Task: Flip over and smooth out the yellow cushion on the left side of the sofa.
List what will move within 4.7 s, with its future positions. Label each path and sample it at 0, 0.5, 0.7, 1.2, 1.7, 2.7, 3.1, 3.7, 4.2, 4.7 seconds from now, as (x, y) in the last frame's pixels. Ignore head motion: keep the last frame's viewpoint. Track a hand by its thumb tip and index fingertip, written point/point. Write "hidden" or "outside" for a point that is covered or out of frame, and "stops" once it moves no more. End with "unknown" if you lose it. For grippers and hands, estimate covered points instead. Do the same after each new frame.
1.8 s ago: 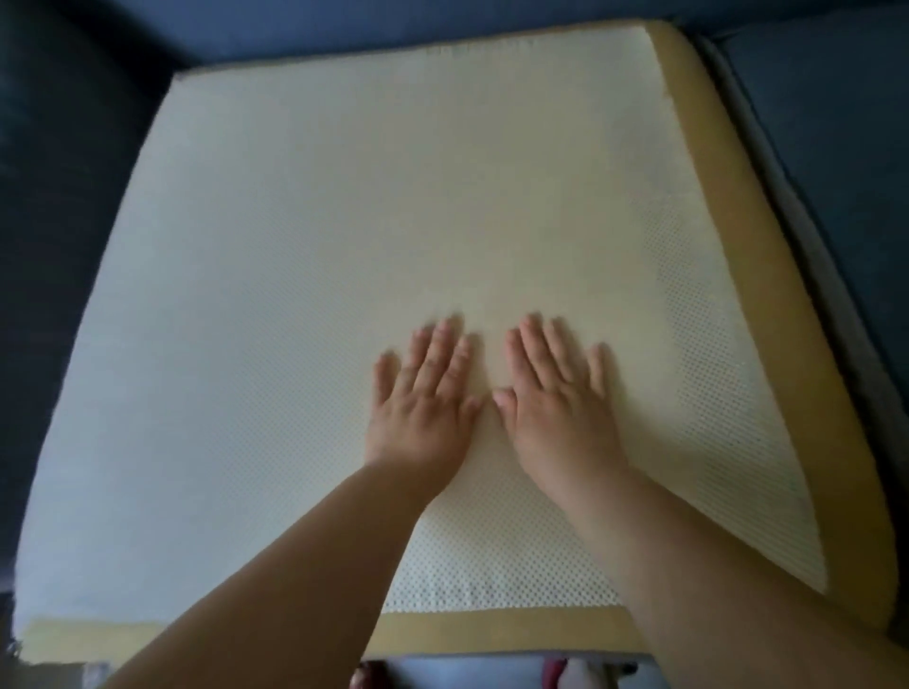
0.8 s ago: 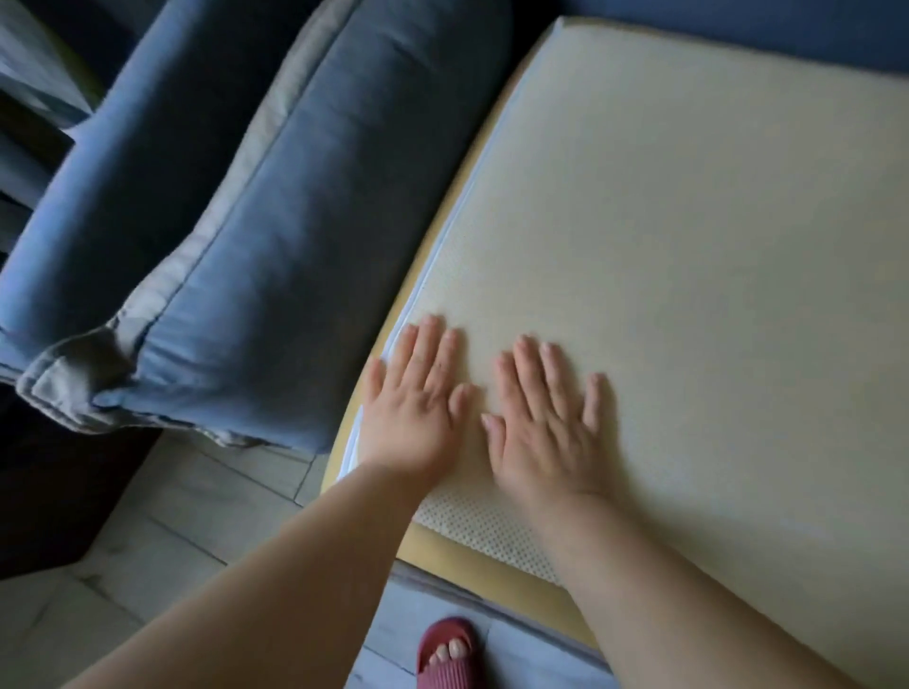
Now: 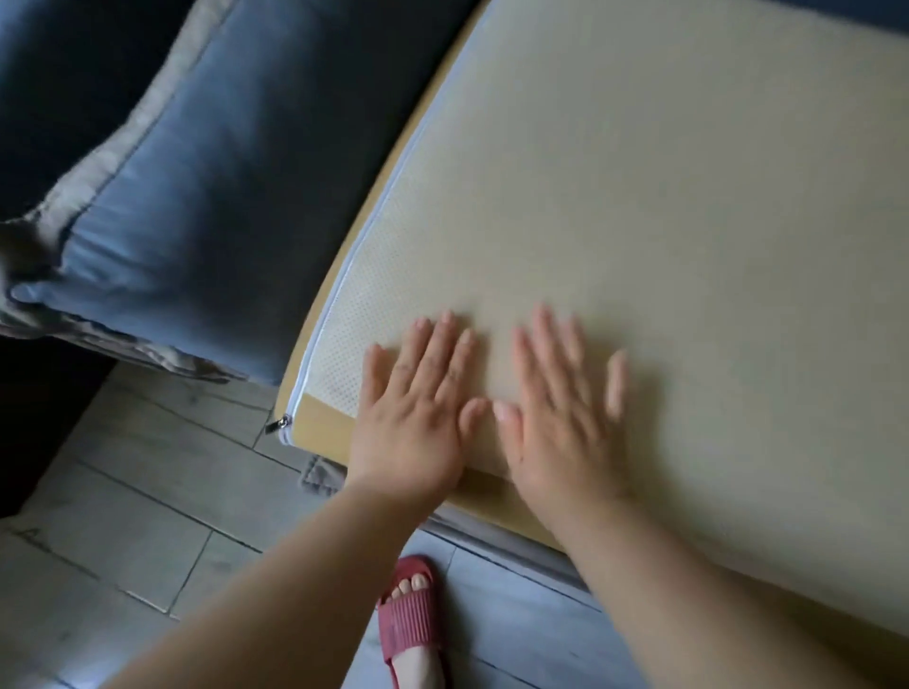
yellow seat cushion with white mesh underside: (682, 263) (682, 263) (682, 263) (682, 263) (682, 263) (682, 263) (682, 263) (682, 263) (684, 307) (630, 326)
left hand: (479, 385)/(464, 325) (547, 389)/(525, 312) (626, 434)/(616, 359) (804, 495)/(787, 408) outside outside (839, 519)/(804, 426) (678, 488)/(697, 422) (571, 589)/(581, 587) (542, 570)/(571, 545)
right hand: (506, 394)/(526, 324) (598, 428)/(628, 359) (656, 468)/(679, 404) (852, 514)/(900, 446) outside outside (841, 543)/(890, 475) (705, 518)/(728, 441) (641, 622)/(694, 616) (662, 570)/(670, 567)

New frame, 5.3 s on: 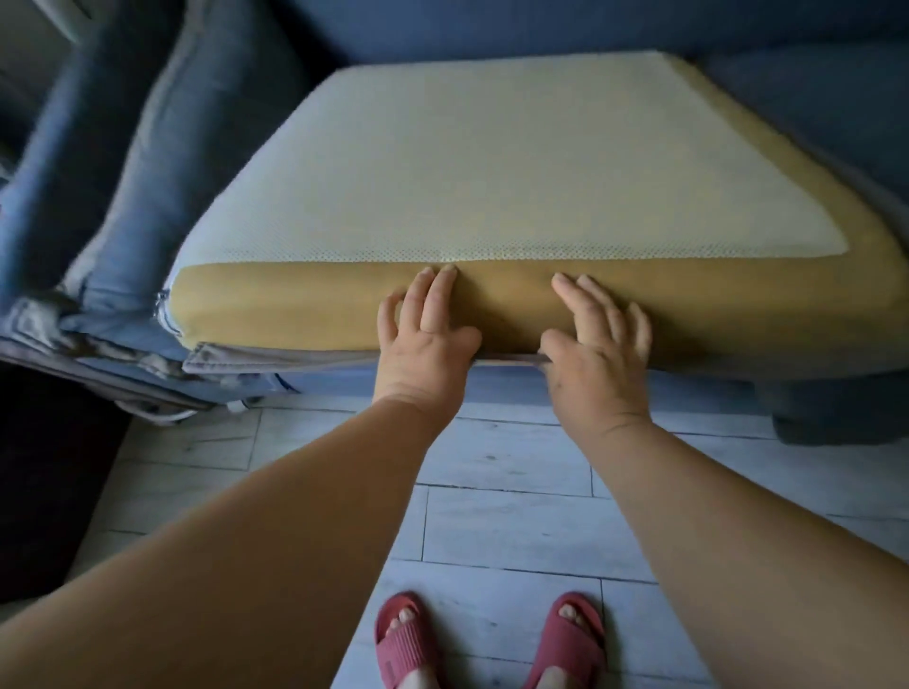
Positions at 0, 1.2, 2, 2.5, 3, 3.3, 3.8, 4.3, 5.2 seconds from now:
yellow seat cushion with white mesh underside: (518, 192) outside outside outside outside outside outside (532, 3) (497, 197)

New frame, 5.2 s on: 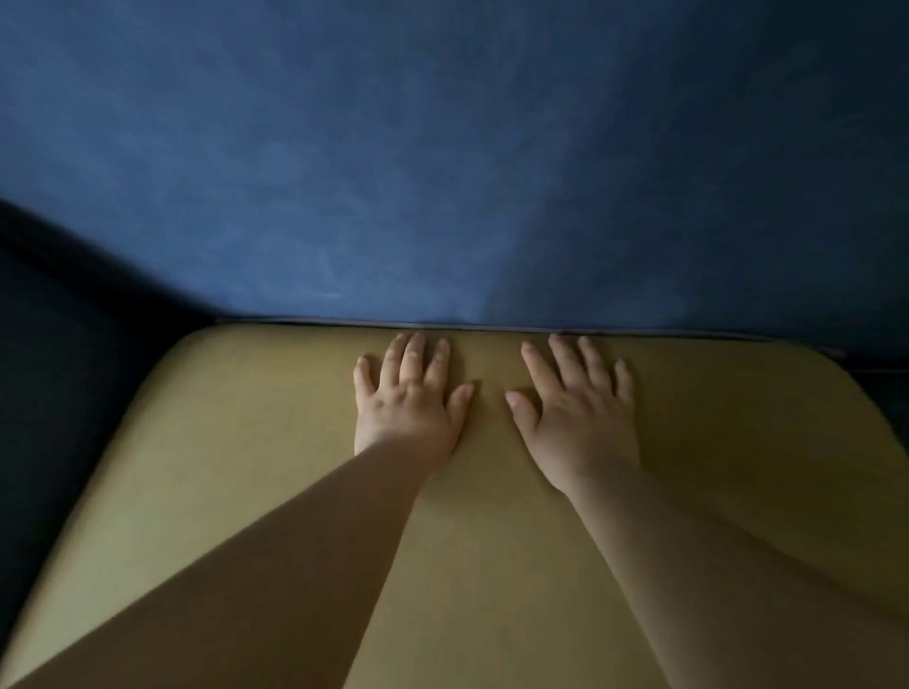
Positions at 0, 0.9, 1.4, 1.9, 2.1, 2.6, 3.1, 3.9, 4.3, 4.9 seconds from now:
yellow seat cushion with white mesh underside: (483, 554) (486, 574) outside stops
left hand: (468, 378)/(441, 335) (462, 430)/(444, 375) outside outside outside outside outside outside outside outside
right hand: (512, 387)/(527, 340) (501, 420)/(518, 370) outside outside outside outside outside outside outside outside

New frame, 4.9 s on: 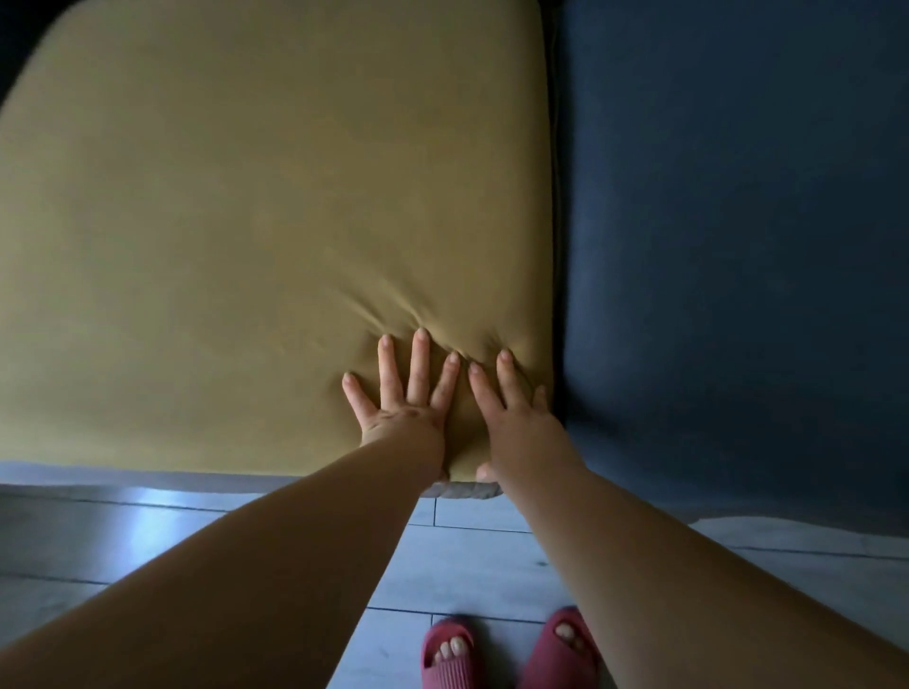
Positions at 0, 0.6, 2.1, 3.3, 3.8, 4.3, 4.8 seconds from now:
left hand: (443, 471)/(444, 350) (489, 481)/(471, 366) (767, 488)/(760, 421) outside outside outside outside
right hand: (477, 464)/(473, 360) (500, 472)/(499, 371) (761, 469)/(784, 382) outside outside outside outside

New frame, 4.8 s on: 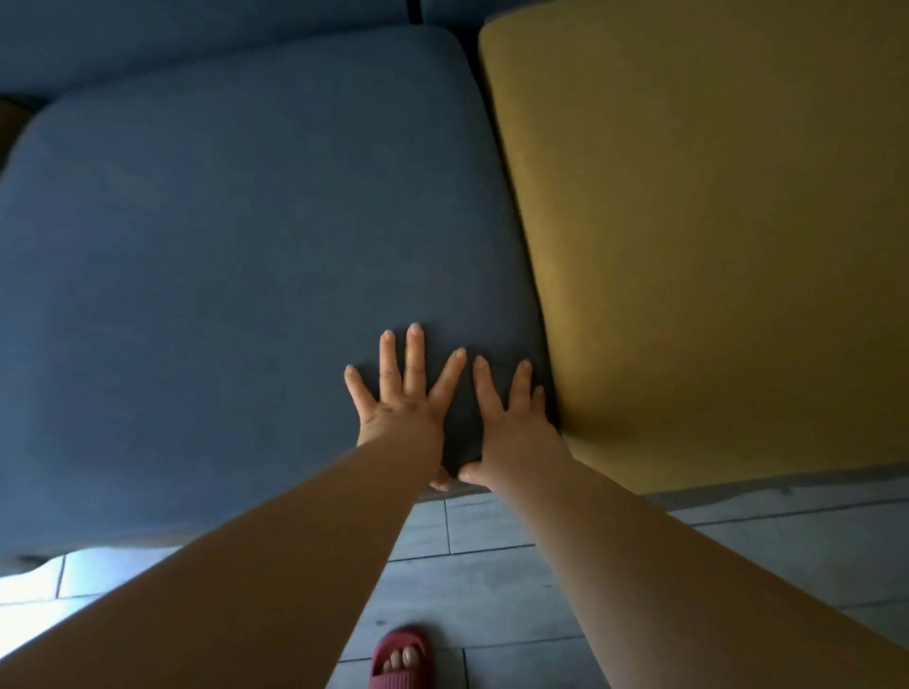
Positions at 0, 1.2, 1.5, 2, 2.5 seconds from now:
left hand: (460, 476)/(451, 343) (645, 458)/(622, 345) (758, 460)/(698, 345) outside outside
right hand: (443, 471)/(478, 357) (670, 443)/(654, 344) (731, 448)/(730, 332) outside outside

